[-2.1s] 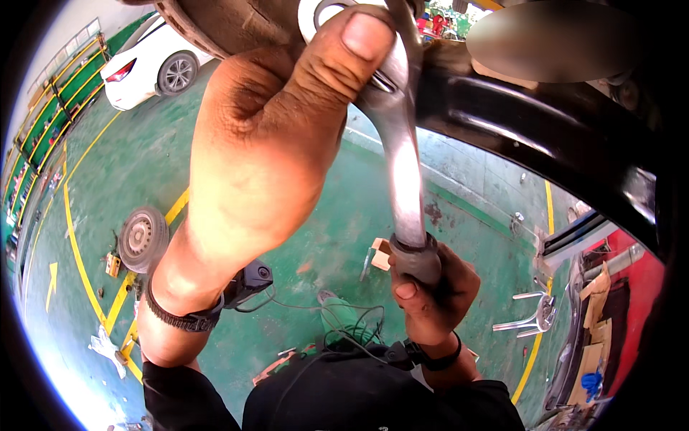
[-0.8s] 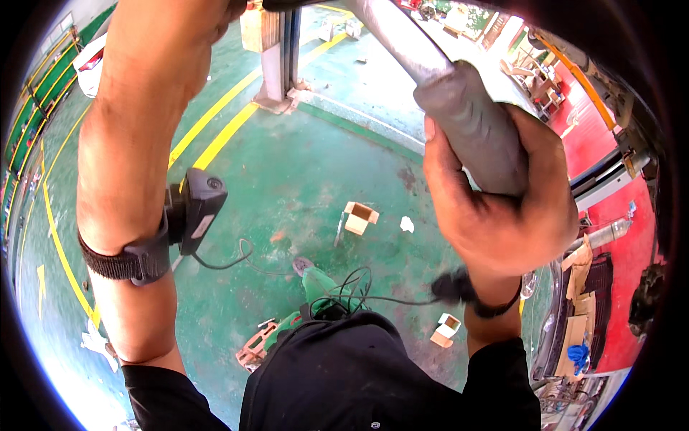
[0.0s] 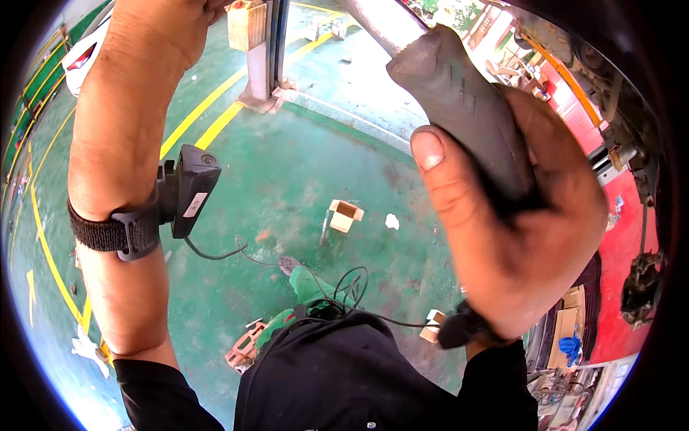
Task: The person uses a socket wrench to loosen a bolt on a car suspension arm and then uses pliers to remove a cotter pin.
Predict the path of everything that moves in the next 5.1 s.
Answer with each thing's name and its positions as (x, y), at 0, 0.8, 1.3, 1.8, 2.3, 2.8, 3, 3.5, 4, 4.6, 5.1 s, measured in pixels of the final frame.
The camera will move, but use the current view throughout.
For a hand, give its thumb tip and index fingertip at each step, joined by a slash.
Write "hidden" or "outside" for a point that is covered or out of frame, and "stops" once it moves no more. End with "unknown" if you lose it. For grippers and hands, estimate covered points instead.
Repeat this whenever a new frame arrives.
chrome ratchet socket wrench with dark grip: (418, 52) (444, 174) hidden hidden hidden hidden hidden hidden hidden hidden hidden
right hand: (429, 137)/(465, 96) (433, 271)/(464, 239) (576, 315)/(577, 301) (627, 305)/(632, 273) (604, 323)/(631, 302) (592, 344)/(620, 336) (571, 344)/(594, 338) (520, 373)/(547, 367) (587, 337)/(601, 331) (615, 304)/(619, 312) (631, 321)/(635, 328)

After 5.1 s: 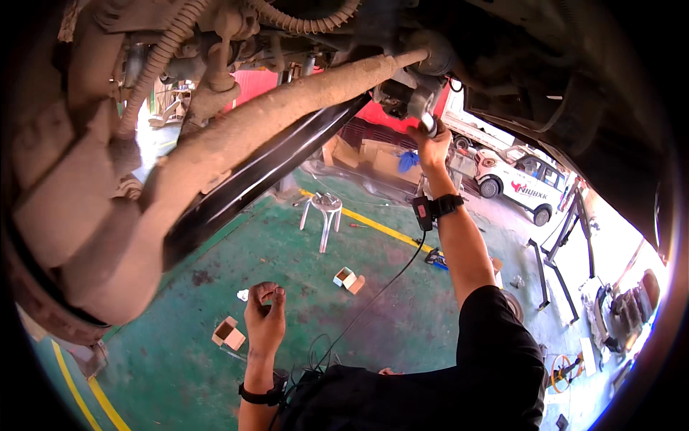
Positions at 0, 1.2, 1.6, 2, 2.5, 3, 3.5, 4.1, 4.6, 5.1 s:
chrome ratchet socket wrench with dark grip: (427, 119) (230, 400) (225, 384) (225, 386) (240, 416) outside outside outside (312, 426) (287, 430)
left hand: (279, 292)/(272, 288) (158, 384)/(175, 394) (163, 359)/(180, 371) (184, 357)/(198, 371) (203, 404)/(218, 422) outside outside (333, 412)/(341, 410) (330, 405)/(334, 407) (327, 408)/(326, 406)
right hand: (409, 130)/(416, 126) (371, 255)/(363, 235) (75, 173)/(143, 110) (250, 229)/(256, 230) outside outside outside outside outside outside

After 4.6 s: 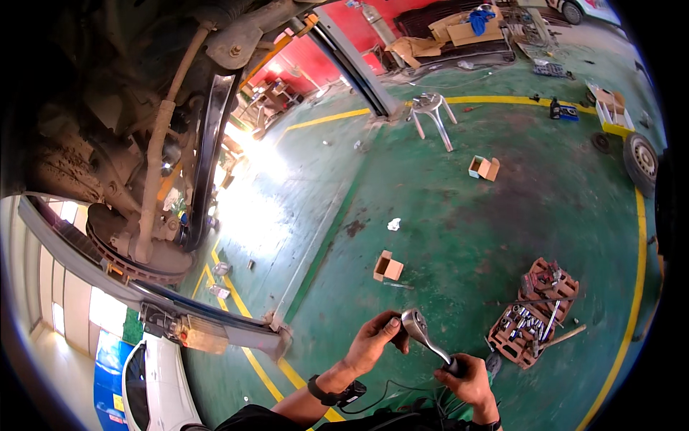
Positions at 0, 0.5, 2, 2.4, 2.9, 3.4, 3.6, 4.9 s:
chrome ratchet socket wrench with dark grip: (433, 345) (401, 350) (532, 342) (534, 338) (534, 338) (534, 338) (534, 338) hidden
left hand: (394, 320)/(408, 323) (397, 324)/(408, 322) (421, 358)/(420, 361) (411, 349)/(410, 351) (389, 328)/(386, 335) (487, 319)/(480, 323) (529, 318)/(520, 321) (615, 264)/(615, 261)
right hand: (437, 374)/(447, 373) (451, 374)/(457, 371) (532, 345)/(530, 347) (533, 385)/(531, 388) unknown

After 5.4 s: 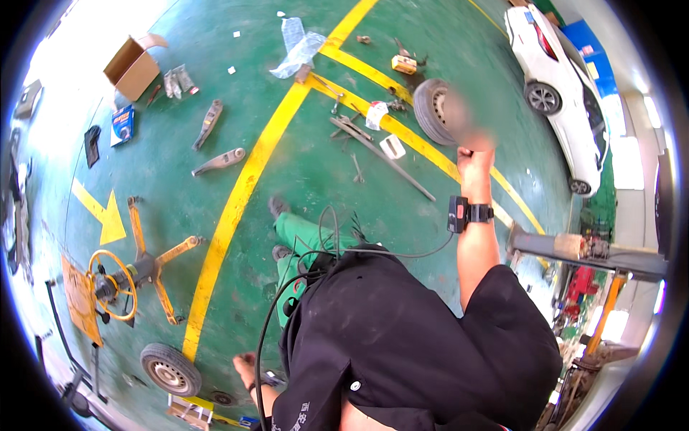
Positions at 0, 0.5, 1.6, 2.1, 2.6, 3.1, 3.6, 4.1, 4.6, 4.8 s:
metal slip-joint pliers: (390, 105) (390, 105) (383, 105) (418, 59) (485, 113) (509, 245) (532, 335) (557, 395) (556, 414) (555, 416)
left hand: (238, 354)/(244, 352) (204, 244)/(205, 250) (233, 98)/(220, 107) (335, 40)/(332, 42) (481, 114)/(478, 125) (503, 244)/(496, 255) (531, 293)/(519, 302) (542, 294)/(533, 299) (541, 293)/(534, 297) (544, 301)/(535, 304)
right hand: (477, 128)/(473, 127) (443, 140)/(440, 140) (372, 108)/(372, 114) (411, 70)/(404, 74) (471, 124)/(464, 127) (496, 234)/(485, 227) (520, 322)/(516, 319) (536, 406)/(530, 401) (538, 426)/(536, 426) (538, 428)/(535, 428)

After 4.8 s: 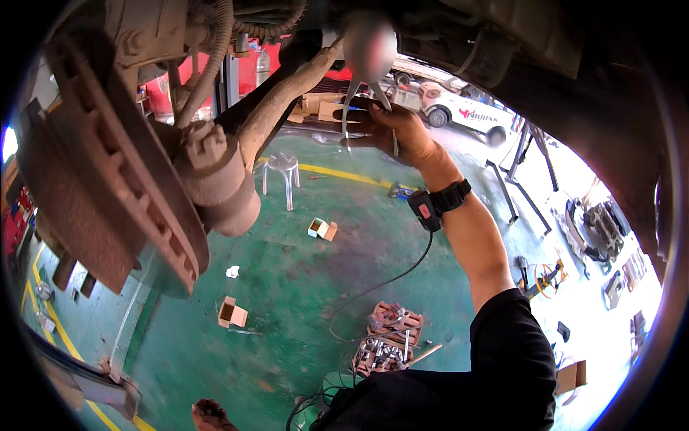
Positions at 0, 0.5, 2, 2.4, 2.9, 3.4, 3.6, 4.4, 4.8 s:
metal slip-joint pliers: (366, 88) (363, 83) (357, 134) (353, 125) (302, 103) (269, 80) (264, 79) (275, 52) (272, 80)
left hand: (191, 410)/(202, 399) (194, 398)/(204, 389) (203, 402)/(208, 397) (178, 385)/(189, 386) (122, 370)/(93, 341) (80, 88)/(86, 63) (79, 91)/(90, 64) (91, 95)/(98, 70) (209, 25)/(177, 41)
right hand: (375, 104)/(350, 101) (367, 100)/(347, 105) (369, 167)/(339, 152) (402, 180)/(407, 103) (407, 126)/(378, 40) (337, 84)/(291, 42) (341, 63)/(287, 34) (359, 55)/(304, 48) (360, 57)/(314, 66)

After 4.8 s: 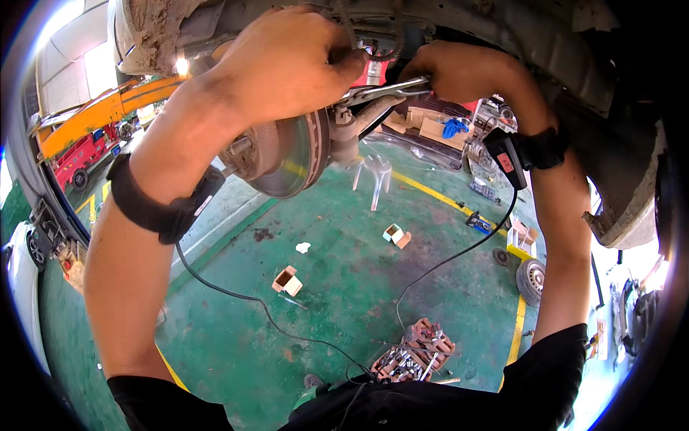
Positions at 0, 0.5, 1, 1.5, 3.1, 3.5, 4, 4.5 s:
metal slip-joint pliers: (382, 92) (389, 76) (389, 97) (397, 42) (376, 38) (356, 59) (375, 41) (392, 41)
left hand: (354, 62)/(333, 61) (375, 90)/(340, 84) (379, 81)/(348, 71) (395, 66)/(369, 62) (315, 33)/(301, 42) (312, 33)/(297, 39) (374, 63)/(353, 54) (383, 69)/(351, 66)
right hand: (439, 87)/(411, 88) (436, 70)/(408, 69) (460, 90)/(451, 90) (422, 12)/(392, 9) outside outside outside (440, 5)/(411, 2)

